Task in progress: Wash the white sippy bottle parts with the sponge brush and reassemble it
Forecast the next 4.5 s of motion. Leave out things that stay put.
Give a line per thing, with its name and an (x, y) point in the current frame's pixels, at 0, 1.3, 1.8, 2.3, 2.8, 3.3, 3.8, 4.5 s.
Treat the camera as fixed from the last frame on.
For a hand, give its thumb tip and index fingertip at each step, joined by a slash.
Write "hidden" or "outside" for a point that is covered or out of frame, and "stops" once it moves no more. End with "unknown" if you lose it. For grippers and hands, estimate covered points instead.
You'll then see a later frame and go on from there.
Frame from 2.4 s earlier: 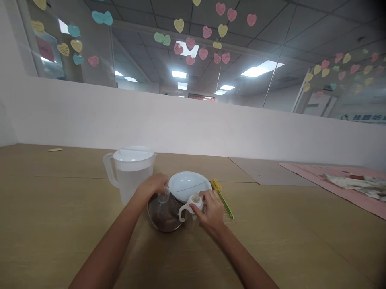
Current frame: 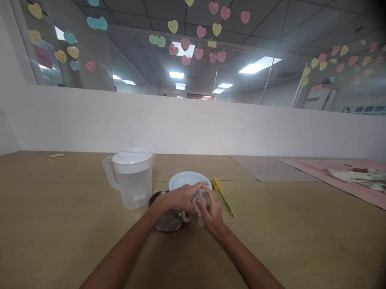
white bottle collar with nipple: (200, 202) (198, 206) (197, 203) (197, 205) (197, 207) (196, 204) (198, 199) (205, 173)
clear bottle cap: (201, 197) hidden hidden hidden hidden hidden hidden (189, 189)
left hand: (196, 216)/(208, 183) (194, 217)/(200, 206) (194, 217)/(202, 202) unknown
right hand: (199, 201)/(201, 188) (208, 195)/(203, 207) unknown

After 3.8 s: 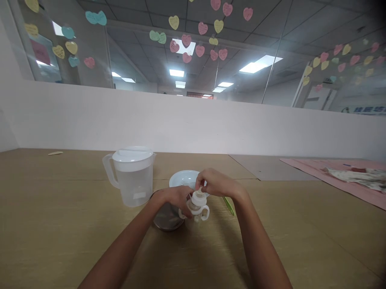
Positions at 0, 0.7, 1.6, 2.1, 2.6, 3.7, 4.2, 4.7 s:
white bottle collar with nipple: (199, 197) (206, 171) (208, 166) (194, 166) (196, 169) (190, 192) stops
left hand: (191, 220)/(196, 206) (198, 200)/(200, 190) (186, 192)/(192, 184) (203, 172)/(202, 162) (200, 174)/(203, 168) (185, 170)/(185, 169) unknown
right hand: (204, 190)/(199, 194) (216, 166)/(212, 168) (216, 161)/(211, 161) (199, 163)/(197, 160) (200, 166)/(195, 168) (205, 179)/(203, 180) (241, 166)/(237, 160) (241, 165)/(238, 161)

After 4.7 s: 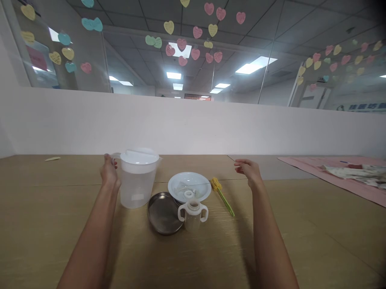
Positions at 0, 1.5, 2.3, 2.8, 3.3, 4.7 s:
translucent lidded pitcher: (138, 178) (149, 170) (149, 170) (154, 172) (163, 178) (163, 179)
left hand: (106, 151)/(117, 160) (158, 149)/(155, 150) (155, 147)/(153, 149) (136, 141)/(142, 150) (170, 150)/(170, 152) (169, 149)/(170, 152)

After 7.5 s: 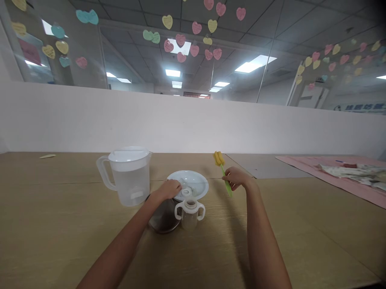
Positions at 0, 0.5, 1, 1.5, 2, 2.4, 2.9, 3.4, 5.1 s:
yellow sponge brush with green handle: (224, 173) (220, 164) (198, 163) (200, 160) (197, 162) (195, 160) (201, 154) (195, 162) (207, 170)
bottle straw with weighted tip: hidden (182, 176) (178, 174) (179, 172) (176, 173) (169, 163) (174, 163) (175, 169) (155, 206)
left hand: (182, 187)/(181, 193) (182, 173)/(188, 170) (181, 163)/(183, 164) (180, 160)/(183, 163) (179, 163)/(179, 167) (176, 161)/(173, 162) (180, 162)/(177, 163) (171, 154)/(177, 157) (170, 172)/(169, 176)
right hand: (222, 180)/(225, 180) (219, 173)/(223, 174) (210, 172)/(205, 172) (211, 168)/(207, 169) (209, 168)/(204, 167) (205, 166)/(199, 165) (210, 162)/(205, 164) (207, 168)/(201, 169) (219, 176)/(215, 177)

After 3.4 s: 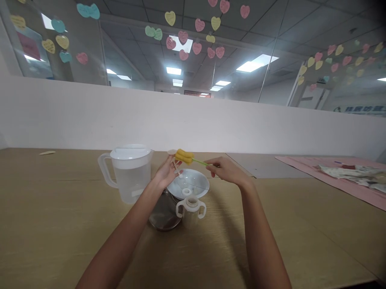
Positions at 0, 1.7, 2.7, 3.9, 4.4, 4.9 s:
yellow sponge brush with green handle: (197, 161) (209, 169) (203, 169) (204, 160) (199, 166) (202, 159)
clear bottle cap: hidden hidden (186, 165) (188, 156) (185, 159) (186, 159)
bottle straw with weighted tip: (177, 168) (157, 204) stops
left hand: (172, 153)/(179, 155) (172, 171)/(170, 174) (184, 163)/(185, 157) (189, 156)/(192, 150) (189, 160)/(192, 152) (192, 167)/(190, 153)
right hand: (209, 167)/(203, 168) (221, 175)/(217, 176) (215, 174)/(209, 175) (216, 166)/(211, 164) (211, 171)/(205, 170) (213, 162)/(209, 162)

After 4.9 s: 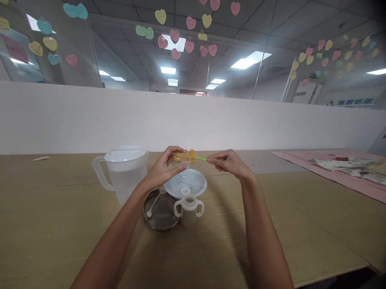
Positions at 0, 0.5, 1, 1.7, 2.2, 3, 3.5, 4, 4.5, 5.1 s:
yellow sponge brush with green handle: (197, 158) (196, 166) (192, 161) (196, 164) (195, 162) (191, 165) (185, 167) (190, 161) (192, 172) (195, 168)
clear bottle cap: (181, 159) (180, 161) (175, 160) (180, 163) (178, 163) (174, 163) (169, 163) (172, 161) (177, 168) (177, 169)
left hand: (186, 167)/(185, 152) (184, 171)/(184, 155) (179, 173)/(180, 156) (184, 175)/(185, 157) (182, 176)/(184, 157) (178, 173)/(180, 156) (174, 173)/(176, 155) (178, 174)/(179, 156) (180, 180)/(182, 160) (181, 183)/(185, 161)
right hand: (208, 161)/(205, 161) (209, 171)/(203, 169) (203, 165)/(199, 164) (206, 167)/(201, 167) (209, 166)/(202, 165) (202, 170)/(196, 169) (196, 172)/(192, 171) (202, 164)/(197, 164) (204, 175)/(198, 173) (207, 170)/(200, 168)

